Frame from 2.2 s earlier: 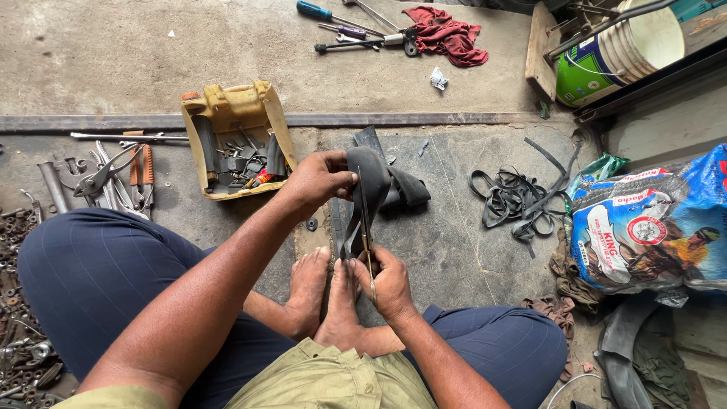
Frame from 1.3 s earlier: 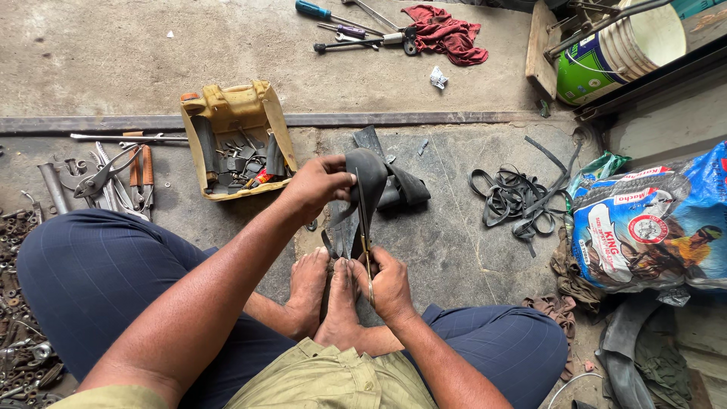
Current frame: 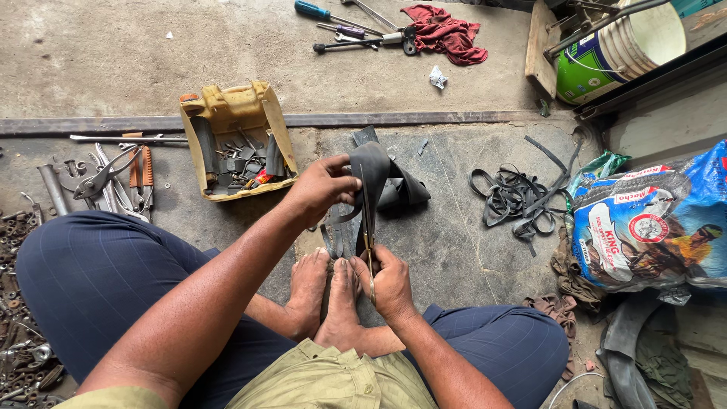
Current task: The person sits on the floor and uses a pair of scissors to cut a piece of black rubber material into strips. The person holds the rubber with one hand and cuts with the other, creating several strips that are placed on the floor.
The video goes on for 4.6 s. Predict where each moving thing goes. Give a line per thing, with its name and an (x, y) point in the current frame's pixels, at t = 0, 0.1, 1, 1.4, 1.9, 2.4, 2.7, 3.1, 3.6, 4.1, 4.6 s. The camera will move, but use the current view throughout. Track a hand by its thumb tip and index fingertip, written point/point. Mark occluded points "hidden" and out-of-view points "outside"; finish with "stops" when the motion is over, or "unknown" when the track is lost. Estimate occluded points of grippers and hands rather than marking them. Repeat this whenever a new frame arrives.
wide black rubber piece: (371, 173) (370, 172) (380, 140) (378, 184) (373, 185) (371, 184) (377, 186) (372, 183) (376, 183) (379, 184) (379, 170)
left hand: (357, 183)/(361, 160) (356, 178)/(361, 159) (360, 177)/(360, 130) (363, 193)/(371, 165) (357, 182)/(364, 170) (353, 176)/(362, 169) (361, 194)/(357, 163) (355, 178)/(360, 163) (358, 190)/(352, 157) (362, 195)/(358, 160) (357, 181)/(358, 150)

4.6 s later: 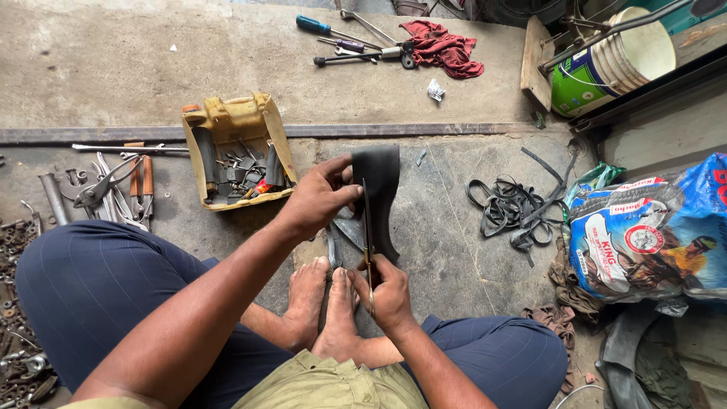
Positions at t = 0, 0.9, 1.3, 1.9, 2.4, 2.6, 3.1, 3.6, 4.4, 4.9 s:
left hand: (357, 191)/(358, 159) (357, 187)/(362, 161) (364, 202)/(370, 170) (363, 205)/(370, 170) (356, 185)/(362, 155) (364, 203)/(370, 168) (358, 192)/(365, 160) (353, 184)/(359, 159) (357, 197)/(360, 158) (357, 185)/(362, 158)

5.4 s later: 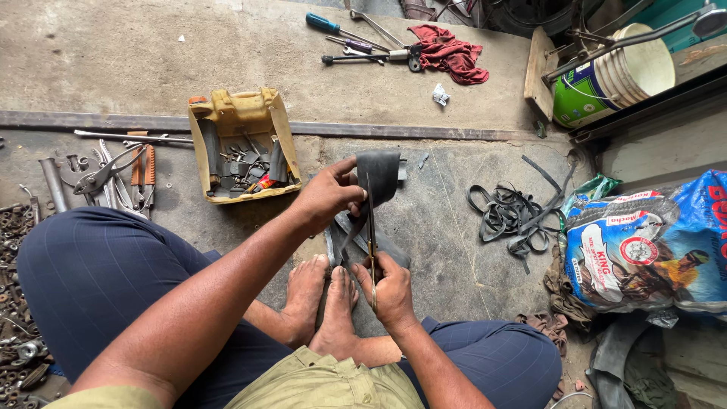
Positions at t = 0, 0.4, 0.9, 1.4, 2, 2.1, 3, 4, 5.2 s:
wide black rubber piece: (379, 178) (375, 162) (374, 179) (379, 182) (374, 178) (381, 182) (379, 181) (381, 160) (376, 176)
left hand: (365, 195)/(372, 160) (361, 185)/(365, 149) (361, 195)/(365, 160) (362, 197)/(356, 161) (360, 190)/(365, 160) (365, 202)/(369, 167) (363, 199)/(367, 163) (361, 188)/(369, 147) (362, 183)/(368, 159)

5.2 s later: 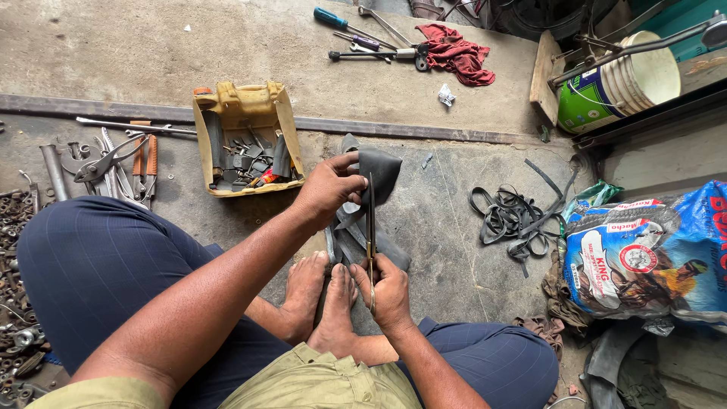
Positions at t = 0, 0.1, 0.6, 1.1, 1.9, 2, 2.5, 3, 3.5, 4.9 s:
left hand: (365, 182)/(372, 158) (364, 181)/(369, 154) (370, 197)/(376, 162) (366, 195)/(376, 168) (364, 188)/(371, 168) (365, 188)/(369, 160) (364, 188)/(368, 162) (365, 190)/(369, 171) (363, 196)/(373, 166) (366, 194)/(375, 178)

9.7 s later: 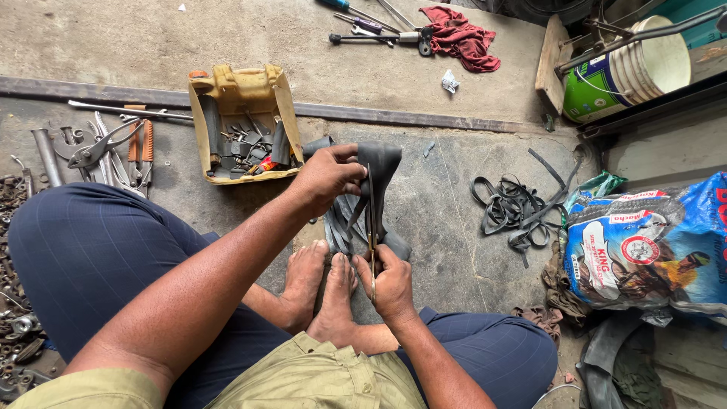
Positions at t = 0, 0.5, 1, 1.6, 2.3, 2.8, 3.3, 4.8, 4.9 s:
left hand: (364, 173)/(373, 157) (371, 190)/(383, 160) (372, 191)/(386, 157) (373, 189)/(386, 161) (373, 186)/(380, 160) (367, 175)/(379, 157) (366, 177)/(376, 164) (368, 182)/(378, 163) (370, 185)/(380, 166)

